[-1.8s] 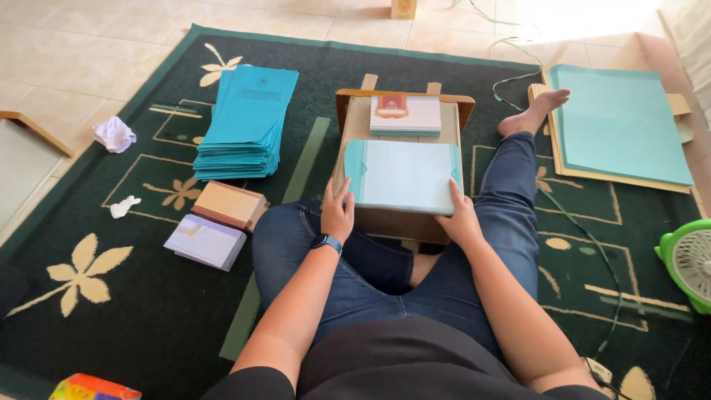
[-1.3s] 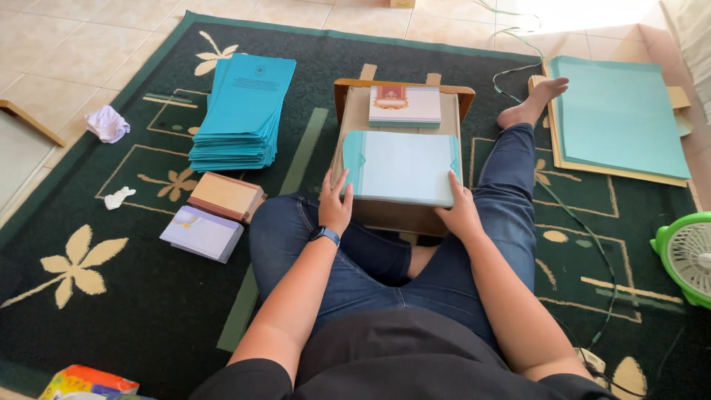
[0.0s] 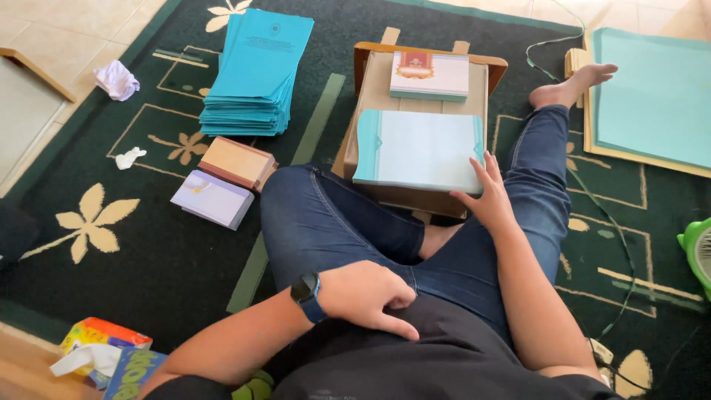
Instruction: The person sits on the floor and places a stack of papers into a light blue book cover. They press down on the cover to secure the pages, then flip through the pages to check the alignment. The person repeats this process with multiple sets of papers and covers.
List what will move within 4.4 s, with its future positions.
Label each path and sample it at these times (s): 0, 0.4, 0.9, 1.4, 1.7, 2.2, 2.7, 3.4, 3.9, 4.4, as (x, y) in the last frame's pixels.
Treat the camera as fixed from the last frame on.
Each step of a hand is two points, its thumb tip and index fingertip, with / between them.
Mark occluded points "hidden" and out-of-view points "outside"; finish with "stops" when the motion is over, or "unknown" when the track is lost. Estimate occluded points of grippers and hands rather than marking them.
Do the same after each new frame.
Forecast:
teal and white folding invitation card: (420, 150) (420, 150) (420, 150) (420, 150) (420, 150) (437, 148) (398, 148) (396, 148) (405, 149) (401, 151)
left hand: (418, 325)/(389, 306) (441, 243)/(425, 240) (396, 184)/(381, 159) (398, 177)/(384, 168) (426, 163)/(429, 148) (433, 170)/(432, 147) (387, 121)/(378, 101) (403, 148)/(403, 128) stops
right hand: (452, 193)/(470, 158) (446, 197)/(454, 167) (449, 193)/(464, 164) (465, 180)/(478, 162) (475, 175)/(490, 162) (452, 182)/(465, 162) (424, 181)/(419, 164) (410, 147)/(417, 127) (409, 139)/(414, 119) (409, 142)/(414, 122)

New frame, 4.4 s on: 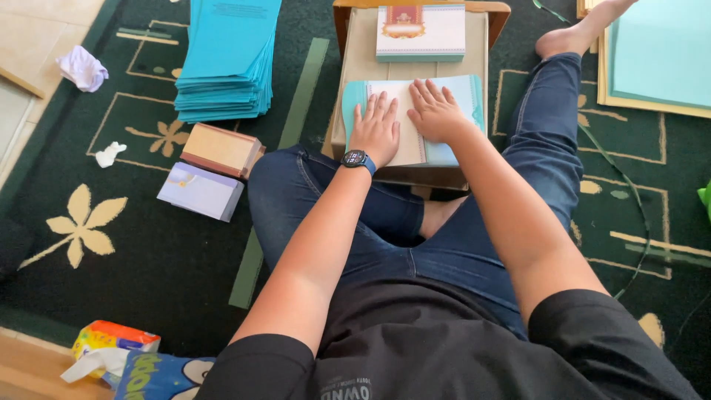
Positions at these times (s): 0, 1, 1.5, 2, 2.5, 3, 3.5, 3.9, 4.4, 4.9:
teal and white folding invitation card: (398, 124) (397, 122) (391, 115) (404, 98) (393, 129) stops
left hand: (398, 123)/(397, 101) (400, 122)/(404, 103) (403, 125)/(425, 119) (389, 80)/(376, 63) (402, 123)/(397, 104) (402, 126)/(403, 103) (399, 124)/(398, 100) (396, 123)/(397, 99) (395, 118)/(395, 99) (396, 121)/(395, 126)
right hand: (406, 112)/(410, 89) (419, 124)/(428, 96) (482, 96)/(482, 78) (478, 106)/(453, 96) (424, 125)/(424, 115) (415, 125)/(406, 105) (418, 142)/(407, 118) (408, 119)/(400, 96) (407, 135)/(403, 112) (435, 117)/(420, 105)

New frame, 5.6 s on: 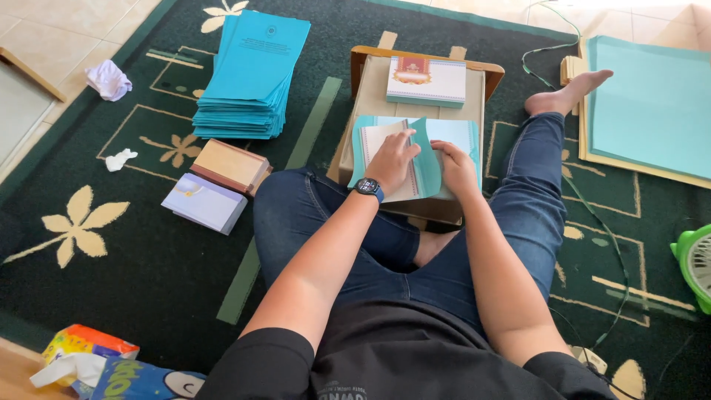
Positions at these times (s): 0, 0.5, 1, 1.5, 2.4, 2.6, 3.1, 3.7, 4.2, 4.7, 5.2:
teal and white folding invitation card: (402, 161) (392, 161) (391, 161) (390, 162) (389, 163) (392, 161) (428, 130) (435, 73) (429, 79) stops
left hand: (411, 151)/(414, 156) (398, 149)/(406, 135) (397, 148)/(397, 129) (391, 148)/(385, 126) (393, 150)/(386, 128) (410, 200)/(397, 155) (390, 131)/(393, 129) (414, 85)/(401, 65) (412, 98)/(401, 84) (415, 92)/(396, 69) (433, 164)/(433, 144)
right hand: (446, 155)/(430, 146) (408, 171)/(410, 164) (405, 157)/(403, 135) (403, 156)/(401, 134) (405, 166)/(407, 146) (413, 170)/(414, 151) (446, 143)/(448, 131) (461, 87)/(474, 73) (451, 100)/(463, 82) (468, 91)/(479, 77) (456, 164)/(482, 155)

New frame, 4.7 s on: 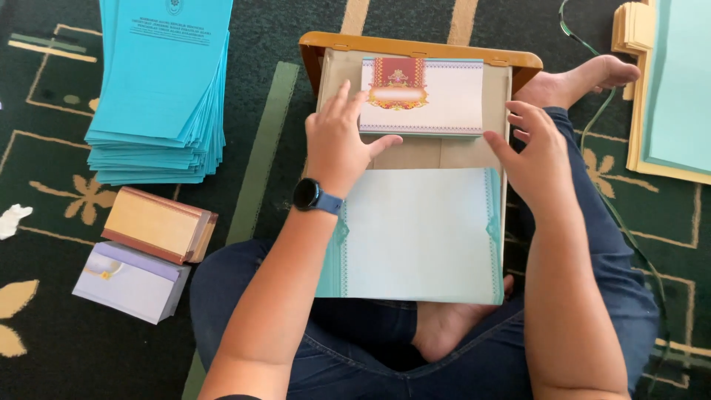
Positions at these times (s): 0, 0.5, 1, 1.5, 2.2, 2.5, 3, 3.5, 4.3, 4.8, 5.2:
teal and white folding invitation card: (411, 236) (411, 236) (407, 241) (411, 246) (395, 237) (376, 240) (380, 236) (378, 234) (349, 234) (392, 226) (388, 248)
left hand: (399, 140)/(367, 96) (430, 271)/(429, 233) (423, 262)/(419, 226) (426, 243)/(430, 222) (405, 244)/(407, 216) (368, 241)/(354, 189) (375, 237)/(373, 200) (374, 237)/(369, 200) (377, 271)/(410, 231) (355, 202)/(338, 190) (403, 237)/(396, 193)
right hand: (485, 137)/(504, 110) (464, 261)/(502, 233) (477, 263)/(504, 238) (457, 287)/(454, 234) (446, 268)/(455, 232) (408, 276)/(410, 238) (399, 219)/(403, 181) (399, 227)/(403, 188) (503, 212)/(493, 182) (442, 243)/(453, 208) (424, 267)/(418, 240)

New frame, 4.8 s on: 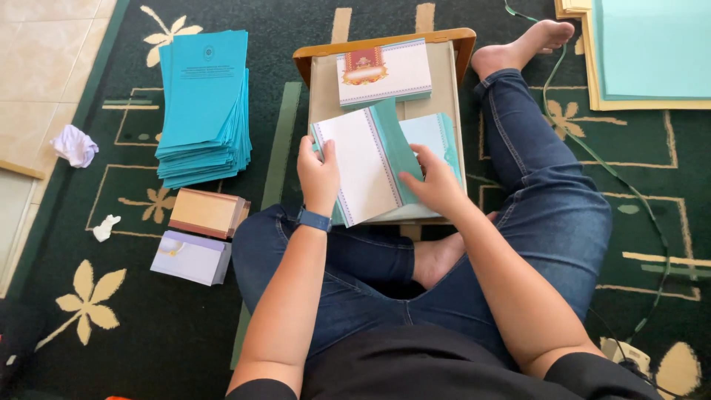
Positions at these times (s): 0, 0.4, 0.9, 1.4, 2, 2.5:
teal and white folding invitation card: (368, 163) (366, 179) (366, 176) (370, 180) stops
left hand: (333, 141)/(320, 135) (373, 165)/(364, 135) (376, 173)/(372, 147) (371, 169)/(372, 151) (375, 175)/(394, 172) (372, 176)/(393, 176)
right hand: (408, 171)/(413, 143) (393, 186)/(389, 171) (385, 148)/(366, 129) (411, 197)/(392, 175) (419, 177)/(413, 167) (422, 172)/(424, 159)

